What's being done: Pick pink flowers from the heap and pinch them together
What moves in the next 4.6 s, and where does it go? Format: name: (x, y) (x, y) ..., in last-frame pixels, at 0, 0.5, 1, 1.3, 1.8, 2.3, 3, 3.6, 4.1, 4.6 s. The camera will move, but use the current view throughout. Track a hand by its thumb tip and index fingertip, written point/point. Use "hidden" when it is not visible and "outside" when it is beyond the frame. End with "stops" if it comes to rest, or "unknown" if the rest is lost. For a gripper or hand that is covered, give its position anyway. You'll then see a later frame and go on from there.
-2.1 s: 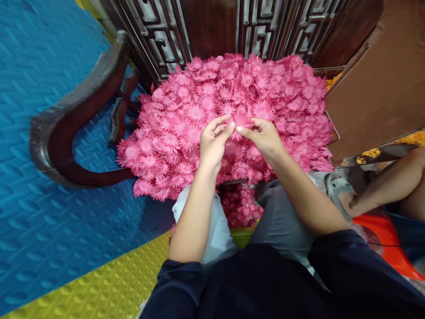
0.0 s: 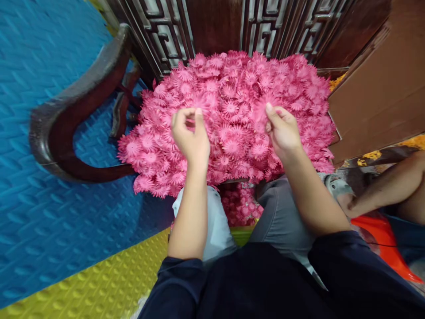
pink fabric flower: hidden hidden hidden (238, 110) (216, 118) hidden hidden hidden hidden hidden
pink fabric flower stack: hidden hidden hidden hidden hidden hidden hidden (238, 99) (231, 108) (237, 108)
left hand: (200, 110)/(200, 114) (208, 119)/(208, 114) (222, 123)/(226, 123) (229, 121)/(228, 118) (211, 119)/(207, 116) (200, 123)/(182, 102) (208, 122)/(207, 114) (227, 118)/(223, 114) (224, 114)/(218, 115) (206, 110)/(204, 115)
right hand: (267, 103)/(265, 117) (240, 118)/(235, 111) unknown

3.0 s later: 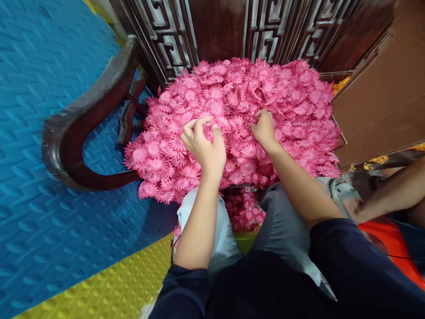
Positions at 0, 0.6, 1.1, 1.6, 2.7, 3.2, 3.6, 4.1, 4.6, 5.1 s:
pink fabric flower stack: hidden (243, 106) (237, 115) (242, 115) (221, 119) (221, 117) (222, 118) (222, 118) (225, 118) (234, 125)
pink fabric flower: hidden hidden hidden hidden (252, 116) (247, 116) (250, 110) (255, 102) hidden hidden
left hand: (214, 128)/(212, 121) (232, 124)/(228, 121) (229, 121)/(223, 122) (212, 117)/(209, 122) (222, 119)/(221, 132) (222, 117)/(220, 133) (223, 117)/(220, 133) (223, 116)/(219, 134) (225, 118)/(223, 135) (237, 126)/(231, 138)
right hand: (254, 125)/(255, 115) (248, 110)/(251, 111) (243, 121)/(244, 122) (248, 114)/(246, 118) (248, 111)/(246, 120) (245, 113)/(241, 117) unknown

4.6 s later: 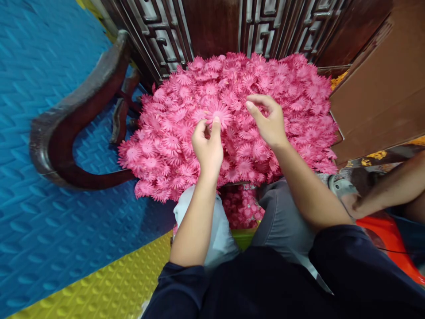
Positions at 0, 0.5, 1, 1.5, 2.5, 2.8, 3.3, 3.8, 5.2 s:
pink fabric flower stack: (218, 115) (227, 122) (229, 123) (241, 114) (244, 113) (241, 120) (247, 112) (245, 114) (239, 122)
left hand: (218, 114)/(217, 132) (231, 123)/(226, 135) (233, 124)/(224, 137) (232, 117)/(218, 134) (237, 121)/(236, 119) (237, 120)/(233, 126) (240, 125)/(238, 128) (199, 133)/(196, 130) (233, 120)/(231, 123)
right hand: (245, 102)/(244, 102) (231, 117)/(239, 127) (232, 118)/(237, 122) (241, 108)/(244, 115) (242, 109)/(246, 117) (237, 115)/(242, 120) (246, 108)/(247, 116) (244, 111)/(251, 118) (239, 114)/(243, 115)

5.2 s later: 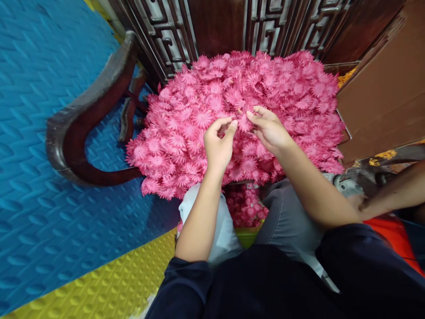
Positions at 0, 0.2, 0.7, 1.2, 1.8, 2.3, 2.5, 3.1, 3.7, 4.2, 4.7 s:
pink fabric flower stack: (244, 121) (247, 118) (249, 120) (236, 122) (245, 111) (239, 118) (240, 118) (239, 118) (237, 120) (234, 121) (235, 116)
left hand: (239, 118)/(236, 121) (230, 117)/(228, 122) (216, 117)/(212, 124) (232, 119)/(231, 120) (203, 111)/(197, 114) (238, 122)/(236, 119) (235, 121)/(235, 120) (234, 119)/(233, 122) (229, 121)/(233, 121) (228, 121)/(230, 124) (238, 120)/(229, 107)

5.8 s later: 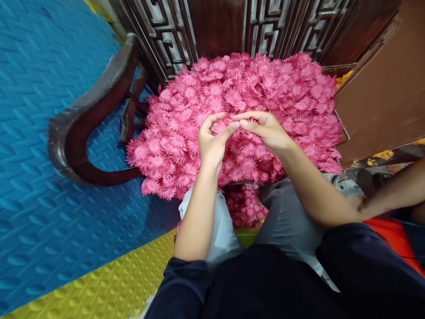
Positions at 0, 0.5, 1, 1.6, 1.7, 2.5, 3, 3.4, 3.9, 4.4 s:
pink fabric flower stack: (232, 121) (239, 122) (235, 123) (234, 121) (236, 121) (233, 121) (235, 121) (234, 123) (244, 119) (242, 117)
left hand: (238, 121)/(225, 115) (208, 109)/(204, 112) (237, 119)/(233, 119) (235, 115)/(225, 122) (235, 118)/(224, 120) (242, 120)/(228, 127) (242, 119)/(226, 132) (240, 117)/(221, 134) (214, 110)/(206, 130) (241, 120)/(235, 119)
right hand: (238, 123)/(233, 119) (236, 121)/(237, 119) (239, 118)/(235, 118) (234, 124)/(237, 121) (236, 121)/(240, 123) (236, 121)/(237, 124) (237, 118)/(238, 121) (234, 122)/(235, 122) (243, 114)/(243, 117) (242, 111)/(244, 109)

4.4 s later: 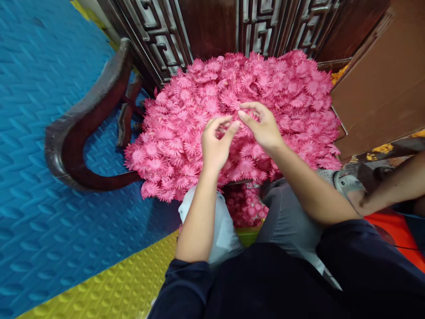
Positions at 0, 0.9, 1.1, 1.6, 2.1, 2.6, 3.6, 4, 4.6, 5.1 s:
pink fabric flower stack: (237, 117) (231, 119) (231, 122) (219, 120) (209, 120) (225, 128) (228, 128) (228, 131) (231, 126) (240, 122)
left hand: (236, 120)/(230, 120) (229, 113)/(228, 127) (232, 115)/(229, 128) (213, 111)/(214, 133) (203, 113)/(204, 121) (223, 117)/(210, 120) (223, 118)/(216, 116) (225, 117)/(217, 116) (233, 119)/(225, 130) (227, 114)/(217, 130)
right hand: (237, 111)/(239, 109) (226, 121)/(236, 128) (225, 126)/(235, 129) (235, 115)/(241, 122) (239, 110)/(243, 124) (231, 120)/(227, 121) (241, 111)/(250, 119) (225, 131)/(233, 131) (230, 118)/(235, 123) (238, 110)/(244, 119)

